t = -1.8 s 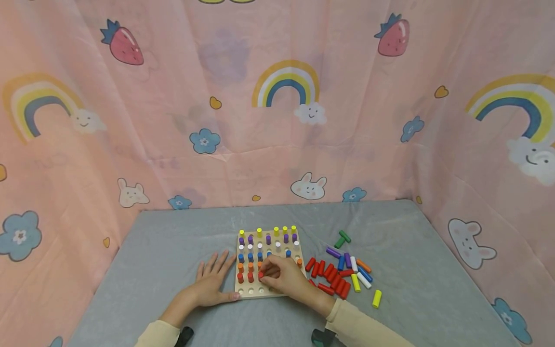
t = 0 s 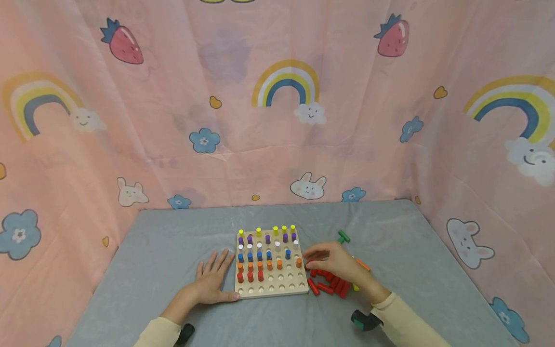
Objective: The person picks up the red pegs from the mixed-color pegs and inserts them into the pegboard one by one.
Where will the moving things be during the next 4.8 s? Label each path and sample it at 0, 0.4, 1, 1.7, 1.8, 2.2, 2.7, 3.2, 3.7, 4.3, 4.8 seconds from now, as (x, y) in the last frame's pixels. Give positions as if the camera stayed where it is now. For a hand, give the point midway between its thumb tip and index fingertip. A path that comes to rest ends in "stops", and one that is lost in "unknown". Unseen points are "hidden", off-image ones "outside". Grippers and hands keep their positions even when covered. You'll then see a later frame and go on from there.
red wooden peg: (314, 273) (314, 273) (315, 270) (314, 271) (313, 271) (313, 271) (312, 267) (308, 271) (299, 272) (289, 272) (282, 270)
right hand: (312, 259) (318, 262) (318, 270) (317, 272) (317, 272) (318, 271) (315, 268) (311, 271) (303, 273) (294, 273) (287, 270)

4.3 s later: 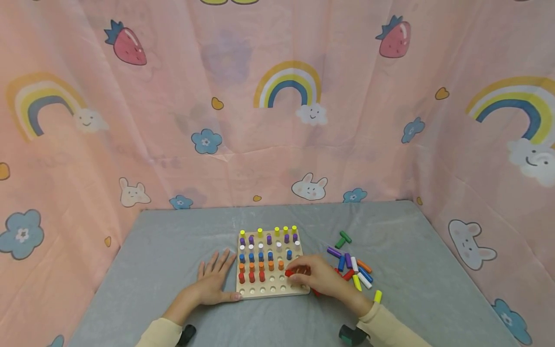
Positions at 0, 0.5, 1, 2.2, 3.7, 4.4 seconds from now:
red wooden peg: (290, 273) (283, 271) (280, 271) (273, 271) (272, 276) (272, 276)
right hand: (295, 274) (289, 271) (284, 271) (279, 272) (284, 270) (306, 256)

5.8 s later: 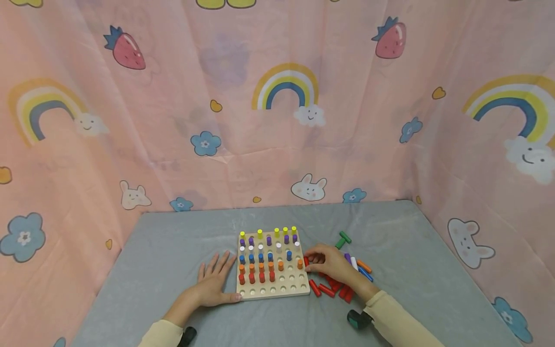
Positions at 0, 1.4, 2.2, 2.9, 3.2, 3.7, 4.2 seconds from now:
red wooden peg: (307, 261) (308, 259) (310, 256) (305, 255) (300, 258) (294, 267) (288, 273)
right hand: (311, 261) (313, 260) (315, 255) (310, 255) (306, 258) (300, 267) (294, 274)

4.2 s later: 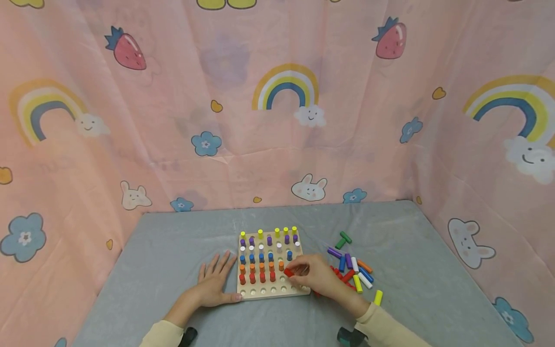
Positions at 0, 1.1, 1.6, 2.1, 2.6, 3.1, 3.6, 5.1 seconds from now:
right hand: (295, 274) (290, 272) (290, 273) (290, 273) (290, 273) (294, 269) (311, 259) (327, 269)

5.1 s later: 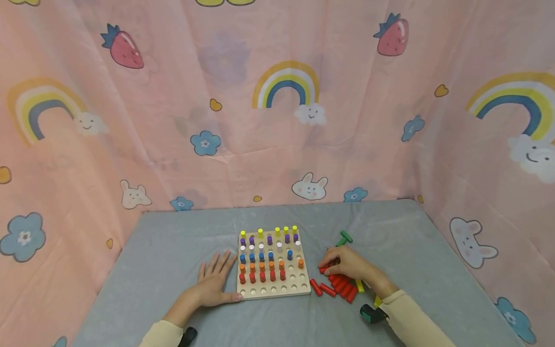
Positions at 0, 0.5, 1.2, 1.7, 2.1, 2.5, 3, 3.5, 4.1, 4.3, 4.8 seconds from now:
red wooden peg: (325, 269) (324, 269) (311, 271) (308, 273) (305, 273) (303, 272) (299, 270) (295, 268) (294, 271) stops
right hand: (328, 269) (327, 268) (315, 270) (312, 272) (309, 273) (307, 273) (304, 271) (301, 269) stops

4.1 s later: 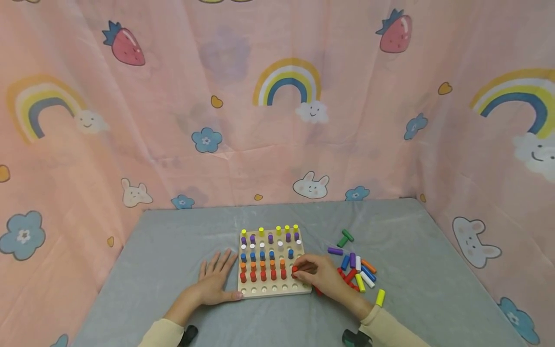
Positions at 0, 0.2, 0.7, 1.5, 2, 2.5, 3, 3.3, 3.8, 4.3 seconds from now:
right hand: (301, 270) (300, 269) (300, 269) (310, 264) (329, 266) (337, 271) stops

